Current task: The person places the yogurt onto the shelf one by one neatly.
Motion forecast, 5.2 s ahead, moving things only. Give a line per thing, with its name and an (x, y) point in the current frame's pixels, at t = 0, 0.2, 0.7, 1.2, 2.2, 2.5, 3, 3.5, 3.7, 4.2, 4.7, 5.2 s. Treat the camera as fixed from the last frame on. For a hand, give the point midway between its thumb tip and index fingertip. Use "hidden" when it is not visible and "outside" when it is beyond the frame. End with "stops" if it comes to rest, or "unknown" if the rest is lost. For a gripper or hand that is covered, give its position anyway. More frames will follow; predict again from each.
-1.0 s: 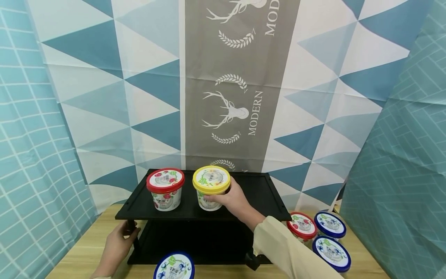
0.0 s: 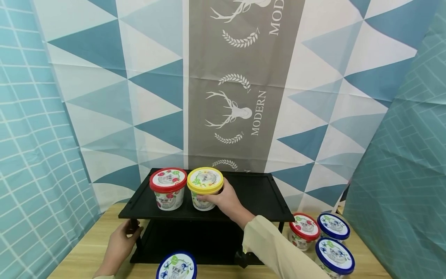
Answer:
right hand: (200, 186) (199, 186) (200, 186) (199, 187) (205, 189) (212, 192) (222, 195) (225, 200) (225, 205) (228, 215) (226, 229) (220, 250)

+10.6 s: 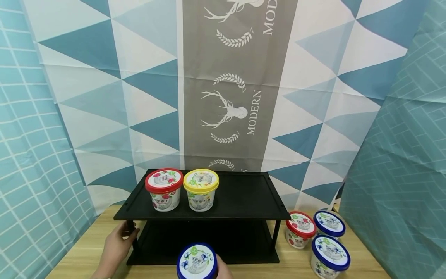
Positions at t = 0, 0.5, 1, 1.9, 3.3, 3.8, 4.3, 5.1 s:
blue-lidded yogurt cup: (198, 266) (205, 263) (217, 258) (228, 253) (247, 230) (253, 216) (258, 208) (262, 200)
right hand: (194, 269) (201, 265) (211, 257) (224, 252) (245, 227) (251, 215) (256, 207) (259, 200)

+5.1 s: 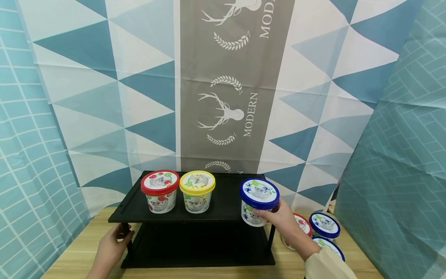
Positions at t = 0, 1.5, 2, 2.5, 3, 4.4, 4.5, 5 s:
blue-lidded yogurt cup: (259, 201) hidden (258, 192) (254, 191) (248, 191) (236, 191) stops

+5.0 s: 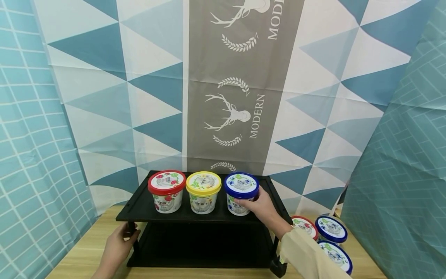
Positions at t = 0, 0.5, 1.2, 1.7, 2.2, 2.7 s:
right hand: (238, 192) (237, 192) (241, 193) (252, 192) (274, 191) (301, 201)

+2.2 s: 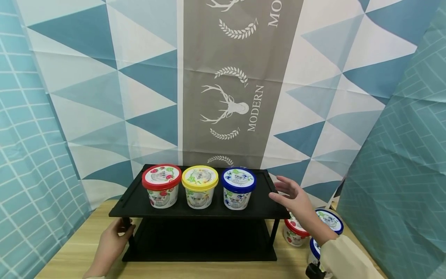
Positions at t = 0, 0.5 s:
right hand: (272, 186) (299, 197)

